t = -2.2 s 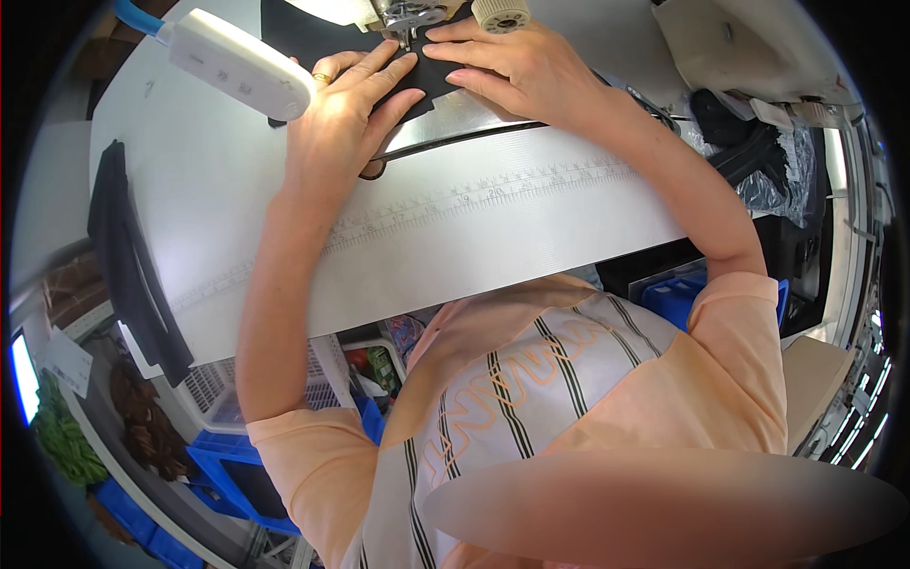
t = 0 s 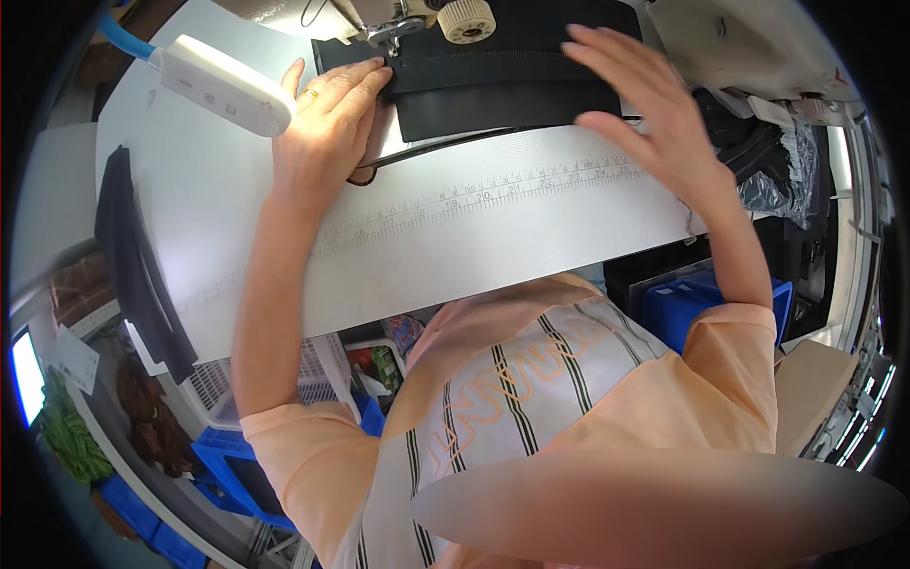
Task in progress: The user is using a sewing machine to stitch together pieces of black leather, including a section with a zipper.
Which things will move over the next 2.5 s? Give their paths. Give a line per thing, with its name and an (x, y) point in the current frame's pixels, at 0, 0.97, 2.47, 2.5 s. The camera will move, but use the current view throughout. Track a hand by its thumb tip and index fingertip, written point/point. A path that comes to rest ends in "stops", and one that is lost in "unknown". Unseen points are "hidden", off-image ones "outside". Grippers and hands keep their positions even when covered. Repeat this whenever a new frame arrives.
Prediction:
black leather panel with zipper: (491, 68) (494, 98) (474, 55) (474, 55)
left hand: (369, 92)/(388, 72) (396, 98)/(387, 123) (386, 108)/(404, 80) (386, 109)/(402, 81)
right hand: (614, 101)/(607, 48) (462, 217)/(422, 163) (462, 77)/(448, 55) (461, 77)/(446, 56)

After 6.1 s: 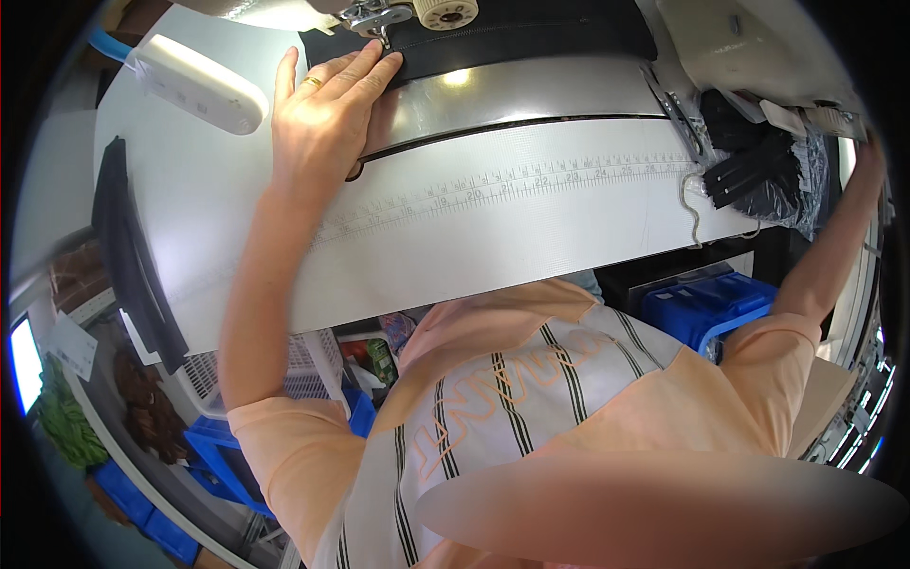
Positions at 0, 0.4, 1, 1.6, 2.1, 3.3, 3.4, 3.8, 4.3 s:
black leather panel with zipper: (491, 36) (499, 31) (446, 44) (441, 46) (437, 36) (506, 170) (505, 167) (505, 168) (490, 159)
left hand: (380, 88)/(391, 59) (365, 87)/(394, 56) (365, 118)/(389, 65) (369, 101)/(392, 64) (357, 81)/(389, 54) (422, 134)/(406, 77) (421, 133)/(409, 75) (423, 133)/(411, 73) (406, 119)/(400, 64)

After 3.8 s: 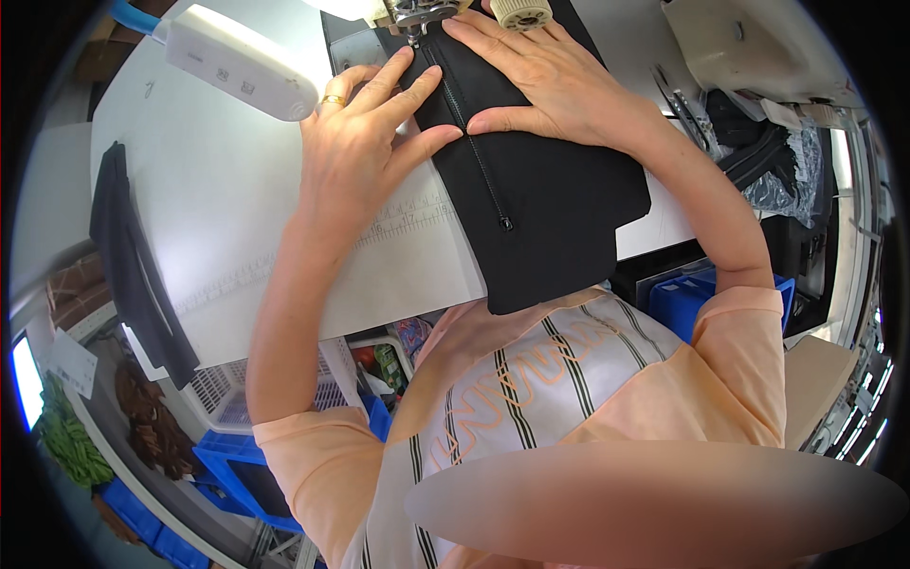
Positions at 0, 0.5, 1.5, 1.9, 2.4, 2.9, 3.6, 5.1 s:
black leather panel with zipper: (529, 168) (514, 159) (520, 161) (533, 138) (521, 155) (513, 168) (523, 150) (480, 72)
left hand: (448, 133)/(435, 74) (430, 119)/(423, 64) (461, 276)/(486, 219) (495, 193)/(458, 193) (470, 278)/(493, 222) (469, 279)/(491, 226) (433, 167)/(427, 126) (435, 126)/(433, 85)
right hand: (474, 133)/(468, 30) (466, 119)/(468, 24) (575, 256)/(570, 242) (548, 286)/(544, 233) (569, 312)/(572, 278) (492, 137)/(465, 108) (524, 249)/(483, 229) (495, 133)/(460, 112)

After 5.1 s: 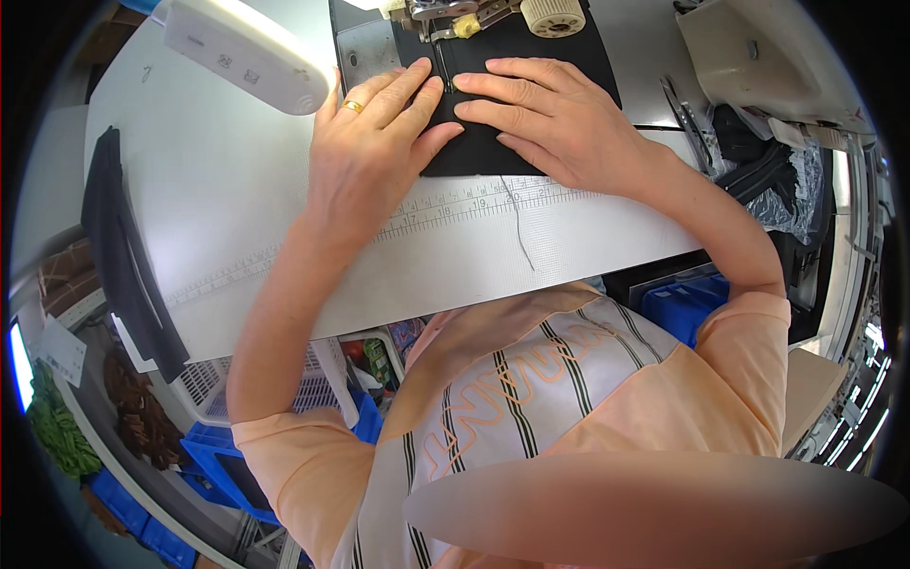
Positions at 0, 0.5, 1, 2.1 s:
black leather panel with zipper: (491, 71) (490, 71) (479, 56) (522, 102)
left hand: (441, 123)/(441, 82) (435, 95)/(432, 62) (426, 83)/(425, 57) (341, 55)/(348, 35)
right hand: (501, 134)/(467, 111) (516, 20)/(487, 25) (472, 82)/(455, 47) (661, 150)/(678, 157)

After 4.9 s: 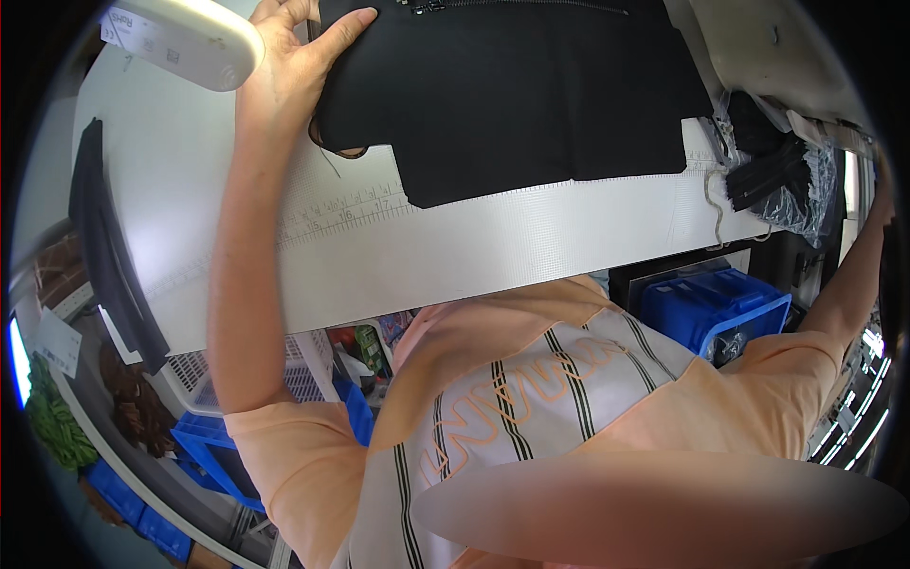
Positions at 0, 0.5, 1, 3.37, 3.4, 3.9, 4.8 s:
black leather panel with zipper: (519, 85) (566, 66) (577, 61) (563, 103) (572, 120) (534, 255) (584, 276)
metal scissors: (718, 138) (718, 138) (718, 138) (718, 138) (718, 138) (718, 138) (530, 77)
left hand: outside outside outside (473, 42)/outside (475, 58)/(491, 13) (578, 296)/(620, 255) (532, 275)/(566, 257)

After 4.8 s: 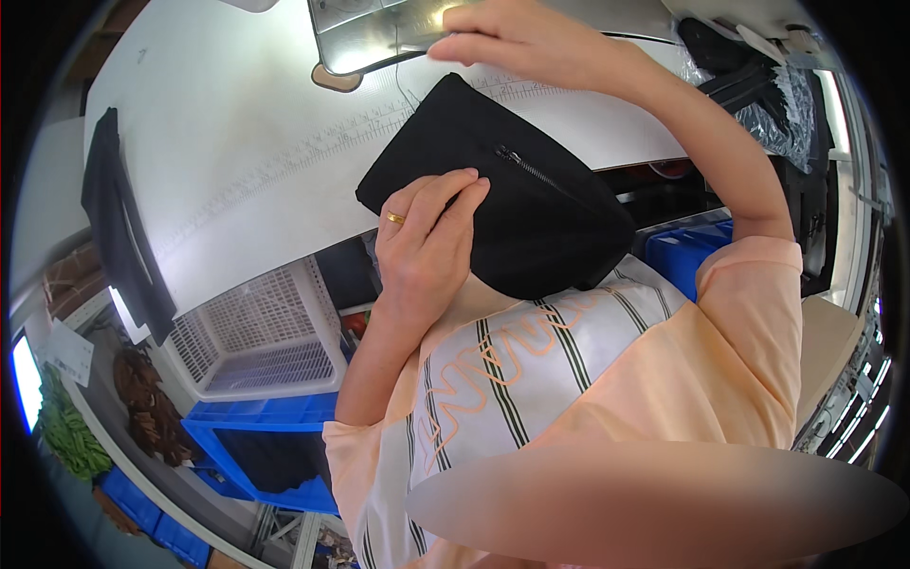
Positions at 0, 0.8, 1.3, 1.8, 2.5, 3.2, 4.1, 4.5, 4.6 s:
black leather panel with zipper: (505, 199) (413, 103) (369, 66) (400, 40) (230, 334) (321, 448) (211, 465) hidden hidden
black leather panel with slot: hidden hidden hidden hidden hidden hidden (134, 177) (199, 180) (201, 178)
metal scissors: (415, 55) hidden hidden hidden hidden hidden hidden outside outside
left hand: (459, 203)/(477, 182) (295, 75)/(302, 70) (281, 80)/(276, 63) (265, 75)/(258, 52) (244, 193)/(234, 173) (327, 467)/(316, 469) (163, 235)/(150, 222) (231, 152)/(211, 138) (246, 142)/(226, 126)
right hand: (450, 58)/(473, 44) (534, 40)/(544, 38) outside outside outside outside (624, 8)/outside (811, 114)/(812, 108) (810, 104)/(813, 104)

